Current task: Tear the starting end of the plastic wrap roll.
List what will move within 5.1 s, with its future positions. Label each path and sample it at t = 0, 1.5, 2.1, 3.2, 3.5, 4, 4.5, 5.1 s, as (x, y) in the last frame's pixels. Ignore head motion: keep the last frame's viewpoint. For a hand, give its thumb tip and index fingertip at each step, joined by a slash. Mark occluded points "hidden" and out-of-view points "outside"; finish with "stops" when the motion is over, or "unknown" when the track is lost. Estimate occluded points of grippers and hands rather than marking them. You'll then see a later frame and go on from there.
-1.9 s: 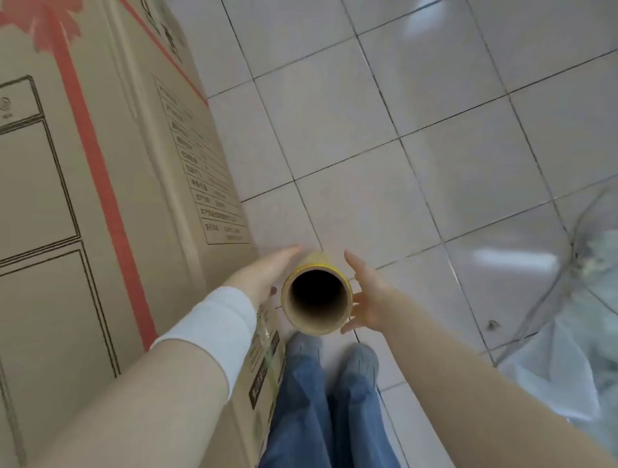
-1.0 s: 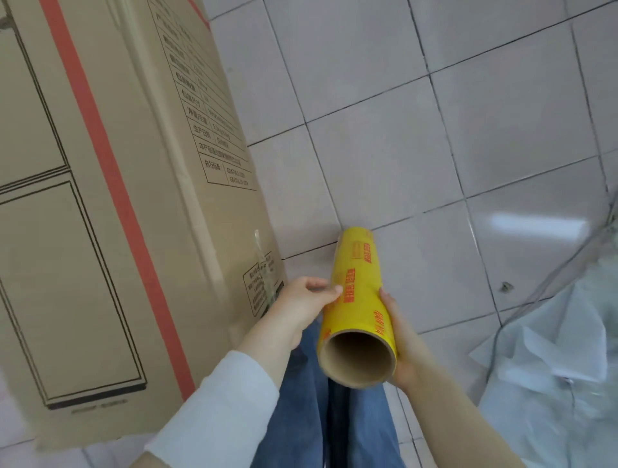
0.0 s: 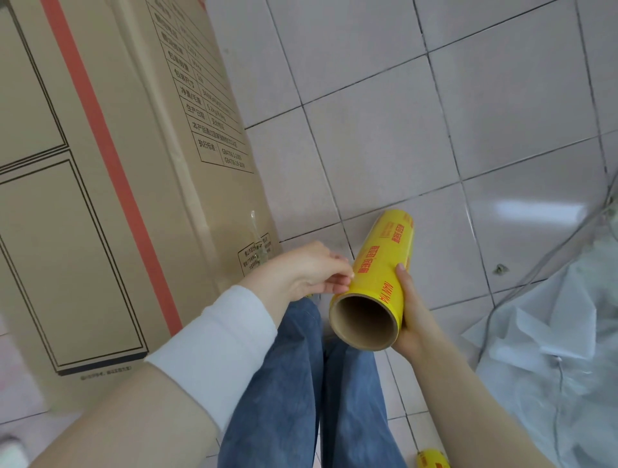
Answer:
yellow plastic wrap roll: (377, 277) (388, 262) (386, 264) (380, 268) (385, 269) (387, 283) (379, 289) (367, 309)
left hand: (353, 275)/(352, 272) (357, 254)/(360, 250) (354, 238)/(356, 236) (338, 191)/(338, 195) (332, 179)/(335, 179) (326, 164)/(331, 165) (358, 264)/(335, 266) (338, 310)/(340, 302)
right hand: (389, 266)/(366, 275) (387, 287)/(389, 268) (381, 299)/(391, 268) (398, 336)/(393, 269) (401, 337)/(394, 270) (403, 346)/(399, 279) (381, 307)/(385, 284) (366, 297)/(366, 300)

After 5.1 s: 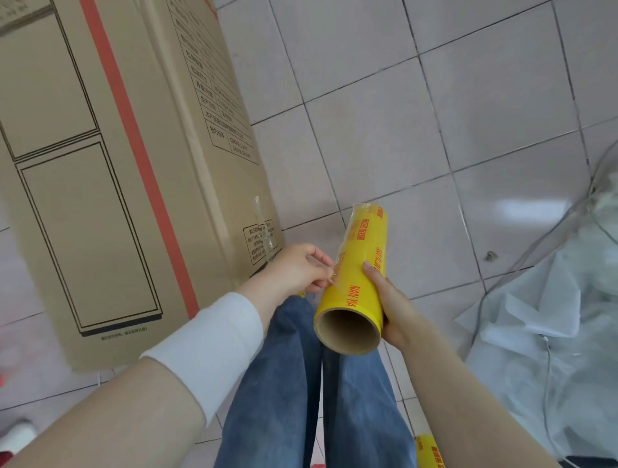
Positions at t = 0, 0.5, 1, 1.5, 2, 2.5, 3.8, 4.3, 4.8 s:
yellow plastic wrap roll: (357, 275) (348, 294) (340, 300) (332, 314) (309, 315) (291, 320) (289, 321) (289, 318) (284, 325)
left hand: (331, 272)/(332, 266) (313, 286)/(346, 269) (322, 289)/(317, 285) (316, 300)/(308, 292) (275, 305)/(274, 302) (236, 296)/(240, 305) (316, 257)/(302, 257) (302, 259)/(302, 260) (290, 244)/(283, 236)
right hand: (357, 265)/(359, 273) (352, 279)/(345, 289) (345, 281)/(339, 292) (336, 298)/(327, 308) (309, 302)/(320, 311) (286, 301)/(324, 312) (322, 290)/(318, 303) (314, 281)/(318, 287) (312, 280)/(326, 294)

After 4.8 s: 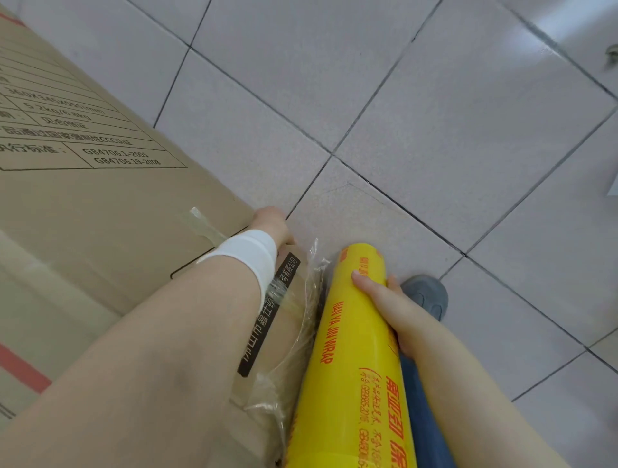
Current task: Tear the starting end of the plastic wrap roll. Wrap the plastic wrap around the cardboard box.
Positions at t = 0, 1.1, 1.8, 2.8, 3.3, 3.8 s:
yellow plastic wrap roll: (353, 359) (347, 358) (346, 354) (356, 400) (340, 451) (300, 452)
left hand: (296, 240)/(281, 236) (304, 272)/(301, 258) (292, 242)/(284, 244) (284, 417)/(294, 384) (283, 411)/(293, 383) outside/(285, 449)
right hand: (351, 273)/(385, 276) (345, 269)/(381, 274) (345, 271)/(378, 274) (366, 384)/(342, 388) (329, 441)/(353, 417) (319, 435)/(328, 406)

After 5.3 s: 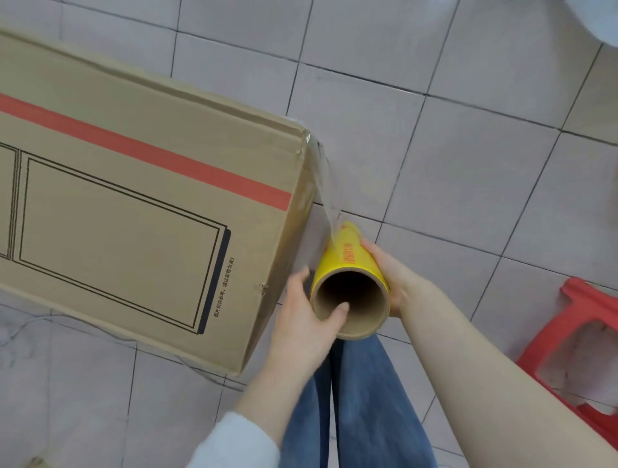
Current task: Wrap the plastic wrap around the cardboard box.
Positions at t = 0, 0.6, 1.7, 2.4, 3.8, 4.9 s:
yellow plastic wrap roll: (349, 276) (352, 300) (334, 333) (319, 368) (249, 392) (185, 402)
left hand: (344, 297)/(315, 264) (331, 319)/(320, 288) (338, 353)/(317, 293) (320, 399)/(301, 345) (243, 421)/(254, 363) (154, 425)/(173, 390)
right hand: (353, 239)/(339, 267) (372, 264)/(349, 281) (345, 293)/(326, 310) (327, 331)/(322, 335) (277, 373)/(257, 375) (217, 389)/(192, 381)

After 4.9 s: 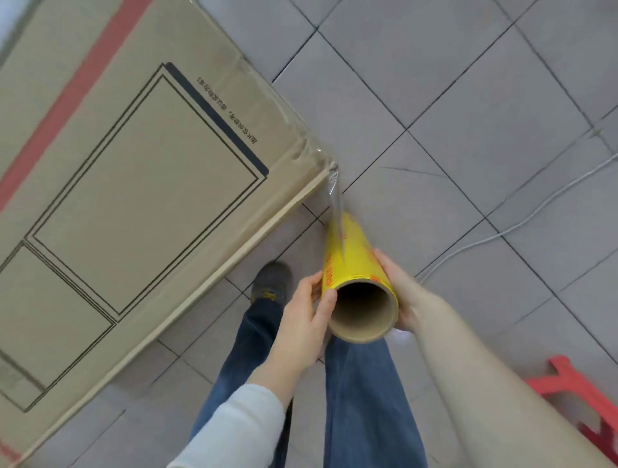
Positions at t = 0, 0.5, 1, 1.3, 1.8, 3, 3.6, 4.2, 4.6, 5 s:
yellow plastic wrap roll: (354, 274) (323, 306) (297, 334) (273, 339) (247, 364) (189, 411) (169, 411) (150, 438) (120, 458) outside
left hand: (340, 286)/(330, 270) (323, 318)/(316, 277) (309, 357)/(302, 301) (261, 355)/(260, 316) (251, 393)/(255, 335) (164, 451)/(162, 418) (132, 455)/(143, 414) outside/(129, 431) outside/(126, 443) outside
right hand: (368, 248)/(347, 273) (354, 283)/(335, 304) (311, 311)/(293, 332) (305, 315)/(287, 329) (260, 323)/(248, 329) (211, 384)/(211, 381) (192, 394)/(176, 399) (181, 415)/(172, 415) (152, 420)/(131, 423) (148, 445)/(132, 440)

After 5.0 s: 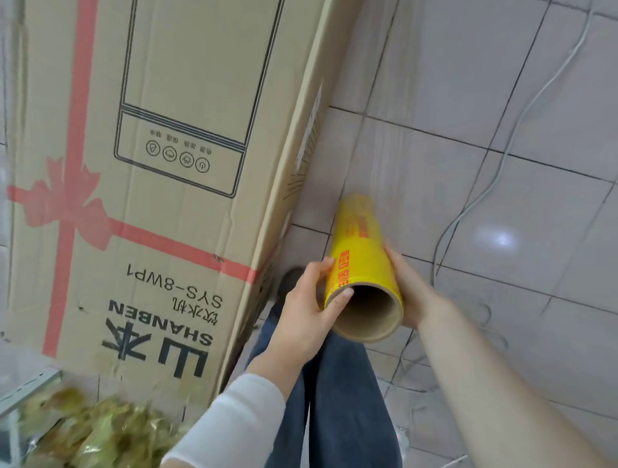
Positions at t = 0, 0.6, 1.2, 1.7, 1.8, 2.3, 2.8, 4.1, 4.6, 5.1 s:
yellow plastic wrap roll: (361, 266) (333, 297) (321, 341) (297, 365) (293, 376) (288, 402) (265, 415) (214, 420) (184, 436) (157, 430)
left hand: (357, 288)/(341, 262) (333, 302)/(335, 272) (332, 368)/(337, 321) (286, 413)/(273, 367) (300, 420)/(291, 346) (269, 436)/(267, 394) (247, 457)/(257, 395) (205, 456)/(220, 402) outside/(179, 419) (134, 461)/(165, 418)
right hand: (374, 240)/(348, 264) (364, 270)/(360, 282) (331, 295)/(316, 316) (314, 339)/(306, 342) (304, 342)/(299, 344) (304, 364)/(284, 374) (287, 385)/(284, 384) (237, 392)/(231, 389) (201, 413)/(213, 400) (186, 412)/(162, 411)

